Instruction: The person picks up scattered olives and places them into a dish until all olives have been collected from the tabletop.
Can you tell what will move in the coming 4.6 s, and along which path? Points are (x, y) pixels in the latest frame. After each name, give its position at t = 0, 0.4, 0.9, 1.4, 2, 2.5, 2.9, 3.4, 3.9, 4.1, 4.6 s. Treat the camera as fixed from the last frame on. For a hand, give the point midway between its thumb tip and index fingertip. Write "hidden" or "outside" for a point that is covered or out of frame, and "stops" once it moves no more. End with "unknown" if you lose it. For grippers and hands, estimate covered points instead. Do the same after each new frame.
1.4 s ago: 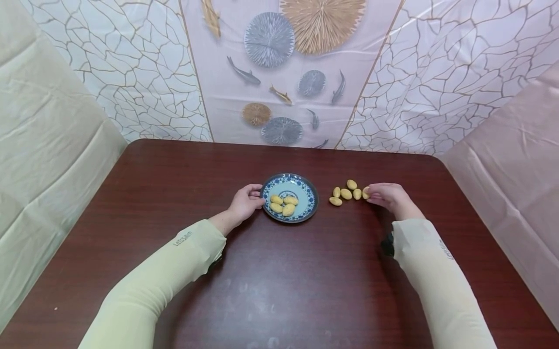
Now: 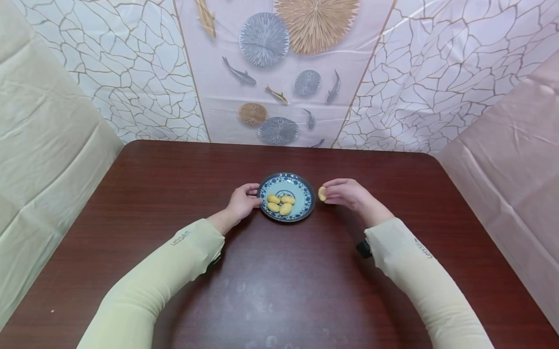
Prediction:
yellow olive: (322, 194) (309, 201) (298, 206) stops
yellow olive: (353, 192) (353, 192) (353, 192) (353, 192) (353, 192) (353, 192) (354, 193) (354, 191) (355, 192) (355, 189) (346, 183)
right hand: (327, 189) (314, 195) (306, 200) (305, 198) (338, 173) (355, 181) (358, 186) (357, 189) (357, 189) (358, 186) (352, 180)

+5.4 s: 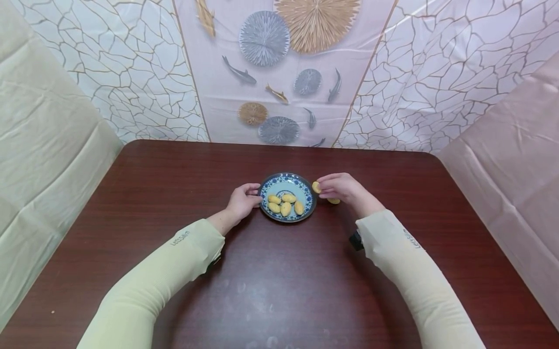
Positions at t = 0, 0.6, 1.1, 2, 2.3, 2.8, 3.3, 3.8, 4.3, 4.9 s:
yellow olive: (316, 187) (304, 193) (299, 195) stops
right hand: (322, 184) (309, 189) (304, 193) (310, 188) (318, 181) (334, 176) (348, 180) (350, 187) stops

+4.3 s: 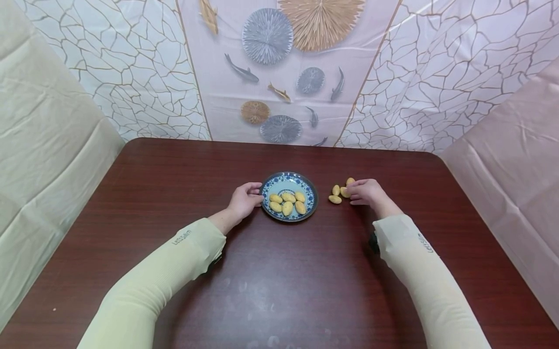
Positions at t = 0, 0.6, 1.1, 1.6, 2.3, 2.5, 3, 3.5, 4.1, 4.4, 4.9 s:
yellow olive: (345, 192) (346, 191) (340, 185) (330, 182) (315, 182) (311, 183) (302, 186) (297, 187) stops
right hand: (349, 189) (350, 189) (345, 183) (336, 181) (322, 180) (318, 179) (309, 183) (304, 186) (307, 183) (320, 174) (342, 172)

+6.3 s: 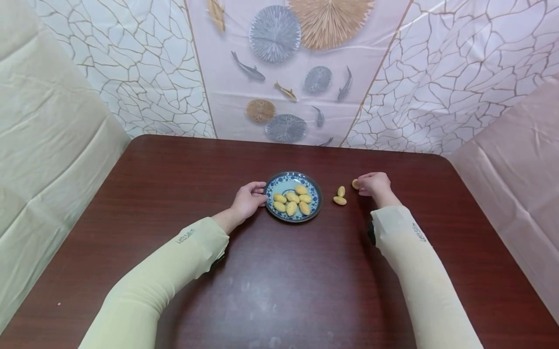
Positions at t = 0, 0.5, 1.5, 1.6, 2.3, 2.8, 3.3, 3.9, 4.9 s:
yellow olive: (355, 184) (357, 184) (335, 174) (331, 174) (305, 175) (290, 179) (281, 181) (274, 185) (276, 191)
right hand: (360, 181) (363, 181) (340, 172) (338, 172) (312, 173) (298, 175) (288, 179) (281, 182) (280, 182)

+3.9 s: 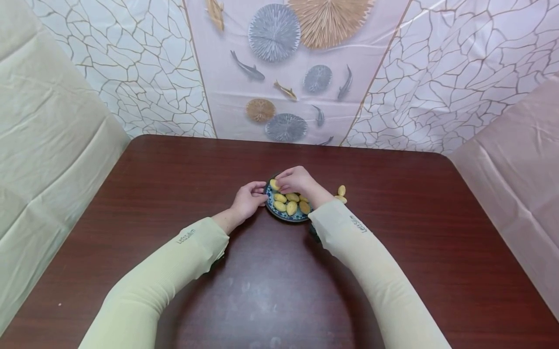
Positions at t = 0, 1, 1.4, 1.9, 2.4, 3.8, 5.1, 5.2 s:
yellow olive: (341, 190) (341, 190) (341, 190) (341, 190) (341, 190) (341, 191) (320, 175) (317, 175)
right hand: (281, 182) (280, 182) (290, 175) (320, 167) (341, 175) (343, 188) (325, 171) (322, 171)

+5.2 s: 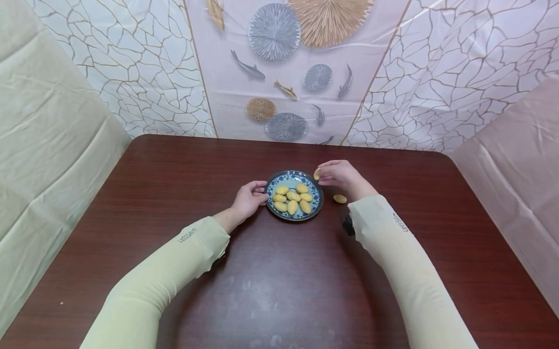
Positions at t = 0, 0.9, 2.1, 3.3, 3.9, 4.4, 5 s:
yellow olive: (317, 174) (296, 181) stops
yellow olive: (340, 199) (340, 199) (339, 198) (331, 185) (313, 178) (302, 177) (294, 178)
right hand: (323, 170) (315, 171) (343, 196) (336, 183) (320, 177) (309, 175) (301, 177)

